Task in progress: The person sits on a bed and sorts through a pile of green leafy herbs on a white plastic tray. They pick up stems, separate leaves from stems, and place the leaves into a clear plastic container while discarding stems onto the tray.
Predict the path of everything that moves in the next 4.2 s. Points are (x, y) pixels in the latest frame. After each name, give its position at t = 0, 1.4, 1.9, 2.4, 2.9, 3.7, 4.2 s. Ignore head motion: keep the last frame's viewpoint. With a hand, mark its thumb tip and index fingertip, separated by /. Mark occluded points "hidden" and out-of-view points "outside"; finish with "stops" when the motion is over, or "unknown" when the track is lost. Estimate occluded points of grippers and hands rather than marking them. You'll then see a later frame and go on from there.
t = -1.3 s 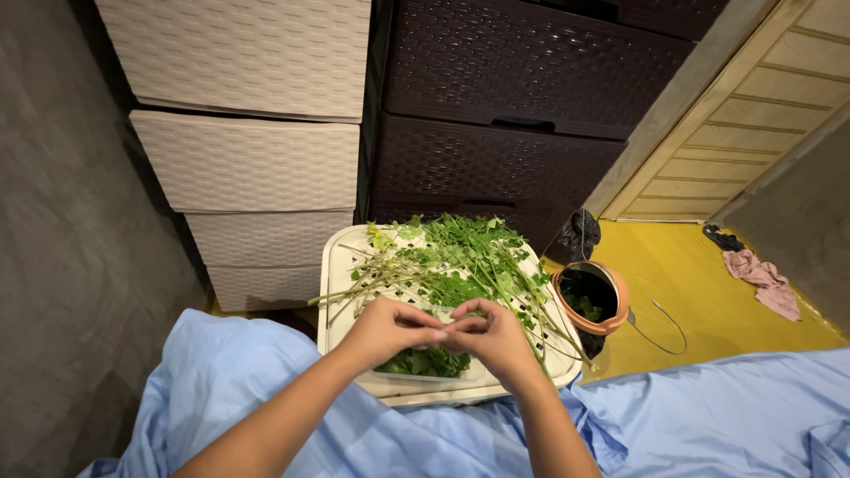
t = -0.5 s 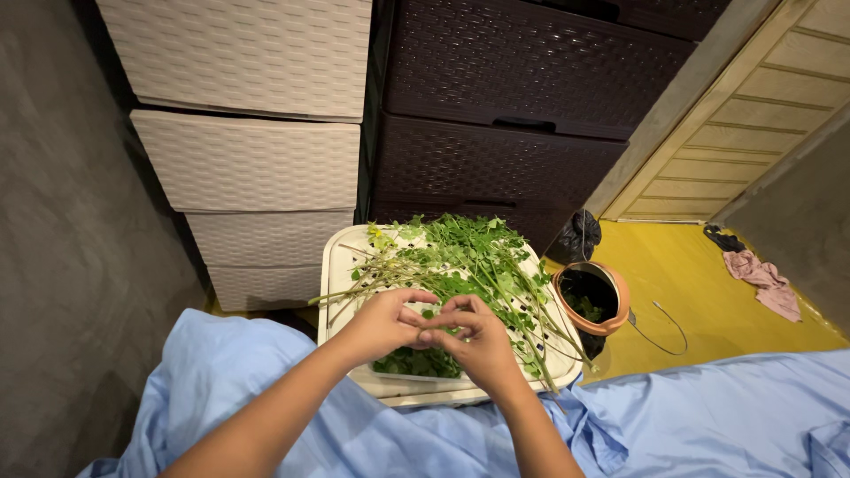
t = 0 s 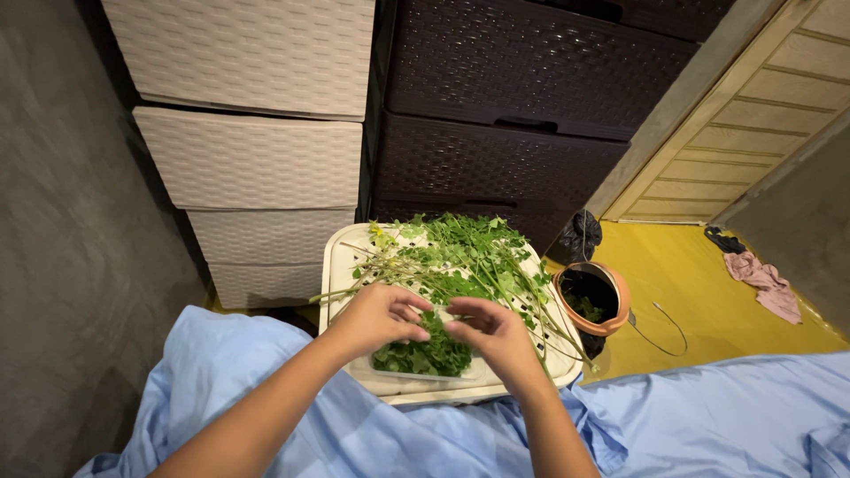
left hand: (423, 336)/(429, 310) (420, 333)/(425, 309) (415, 334)/(422, 313) (427, 339)/(427, 332) (418, 314)/(412, 309) (420, 327)/(417, 323) (425, 328)/(424, 322)
right hand: (452, 326)/(452, 307) (451, 332)/(449, 327) (447, 334)/(451, 334) (454, 337)/(456, 322) (450, 322)/(449, 316) stops

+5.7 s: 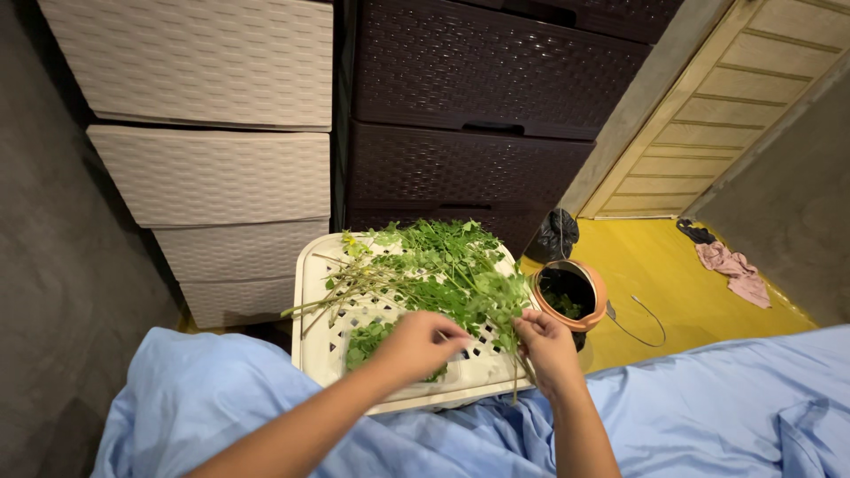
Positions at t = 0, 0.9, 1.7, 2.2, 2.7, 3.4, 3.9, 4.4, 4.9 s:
large branched leafy herb sprig: (502, 303) (416, 267) (401, 290) (403, 290) (402, 287) (401, 289) (400, 289) (403, 293) (404, 295)
left hand: (467, 343)/(465, 339) (407, 344)/(405, 329) (376, 335)/(380, 327) (374, 330)/(379, 322) (365, 319)/(370, 311) (370, 320)/(374, 312) (368, 321)/(372, 312) (372, 325)/(376, 317) (374, 325)/(378, 317)
right hand: (517, 322)/(516, 317) (436, 344)/(426, 320) (413, 351)/(410, 346) (417, 353)/(414, 352) (425, 339)/(417, 340) (408, 338)/(405, 345) (403, 340)/(406, 348) (406, 338)/(406, 339) (402, 341)/(403, 337)

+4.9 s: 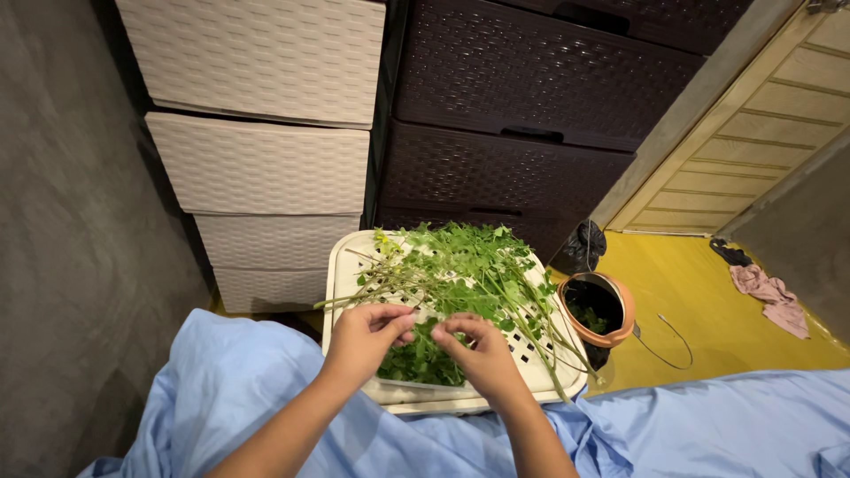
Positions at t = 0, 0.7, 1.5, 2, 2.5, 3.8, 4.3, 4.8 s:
large branched leafy herb sprig: (442, 292) (444, 294) (446, 296) (446, 298) (442, 298) (444, 338) (439, 374) (430, 400)
left hand: (409, 319)/(412, 311) (411, 322)/(414, 314) (417, 326)/(421, 320) (411, 325)/(414, 318) (401, 328)/(405, 319) (416, 338)/(412, 335) (421, 351)/(414, 349) (414, 365)/(406, 365)
right hand: (436, 338)/(436, 334) (433, 343)/(436, 348) (435, 342)/(438, 343) (418, 361)/(428, 358) (441, 358)/(443, 336) (494, 321)/(475, 318) (473, 318)/(452, 324) (454, 322)/(444, 317)

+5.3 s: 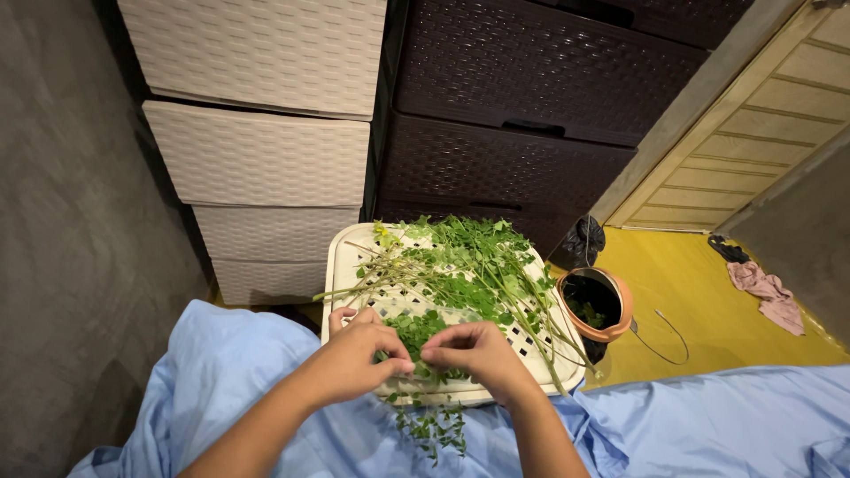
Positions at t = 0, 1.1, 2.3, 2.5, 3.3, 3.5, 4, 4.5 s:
large branched leafy herb sprig: (426, 401) (416, 396) (406, 376) (410, 378) (433, 380) (417, 369) (411, 363) (409, 368)
left hand: (409, 371)/(406, 368) (397, 359)/(395, 357) (377, 345)/(374, 343) (380, 346)/(378, 346) (402, 349)/(398, 349) (387, 342)/(384, 340) (378, 341)/(374, 344) (378, 339)/(374, 342)
right hand: (429, 358)/(426, 353) (445, 355)/(441, 349) (464, 330)/(463, 310) (458, 329)/(458, 308) (424, 350)/(423, 344) (448, 342)/(446, 338) (450, 338)/(447, 329) (456, 341)/(446, 324)

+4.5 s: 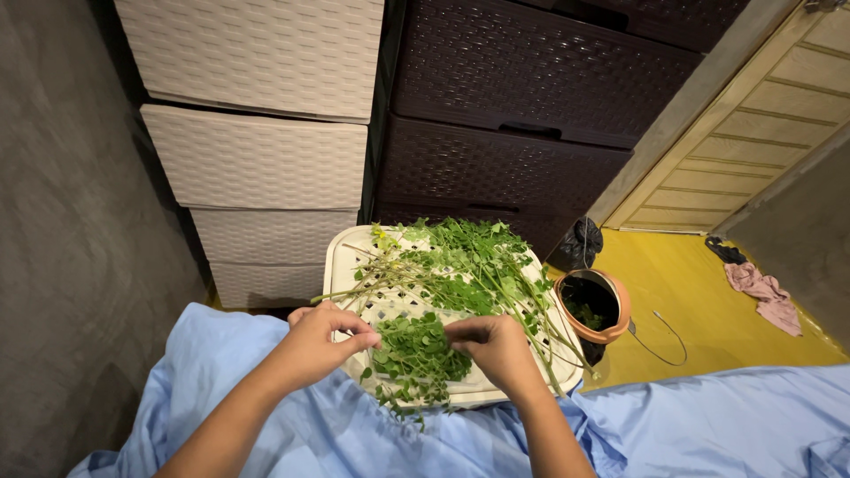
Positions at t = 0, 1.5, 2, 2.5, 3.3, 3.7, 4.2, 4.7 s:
large branched leafy herb sprig: (408, 370) (395, 385) (389, 376) (393, 377) (386, 365) (385, 364) (378, 358) (390, 362)
left hand: (376, 342)/(373, 345) (397, 370)/(389, 366) (390, 357)/(380, 355) (398, 355)/(388, 355) (389, 345)/(380, 340) (386, 344)/(374, 344) (380, 339)/(367, 338) (390, 342)/(380, 340)
right hand: (454, 343)/(444, 327) (450, 352)/(449, 341) (449, 335)/(442, 318) (434, 355)/(432, 352) (454, 339)/(450, 336) (457, 337)/(453, 334) (468, 334)/(463, 321) (434, 347)/(430, 340)

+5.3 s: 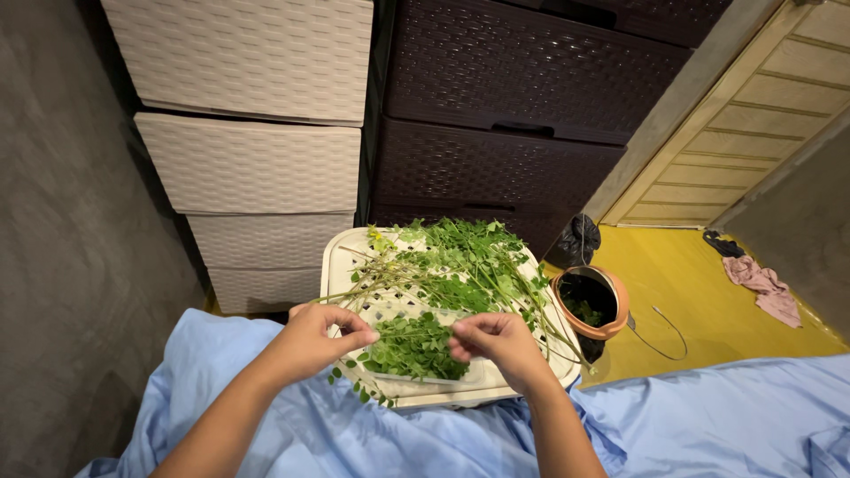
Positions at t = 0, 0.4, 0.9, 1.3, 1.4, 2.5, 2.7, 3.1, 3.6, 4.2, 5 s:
large branched leafy herb sprig: (372, 360) (378, 359) (403, 356) (405, 350) (403, 344) (402, 343) (396, 340) (407, 346) (384, 339) (366, 335) (379, 341)
left hand: (375, 339)/(365, 339) (378, 337)/(370, 334) (400, 338)/(393, 337) (401, 327)/(391, 329) (399, 324)/(389, 324) (394, 326)/(384, 328) (389, 324)/(380, 327) (401, 331)/(393, 331) (382, 320)/(374, 323) (369, 313)/(360, 316) (378, 318)/(371, 320)
right hand: (460, 330)/(453, 330) (455, 324)/(453, 321) (416, 345)/(413, 334) (423, 338)/(423, 329) (424, 341)/(422, 329) (450, 334)/(449, 325) (456, 331)/(451, 322) (421, 336)/(416, 329) (439, 332)/(435, 328) (460, 333)/(455, 323) (427, 336)/(425, 321)

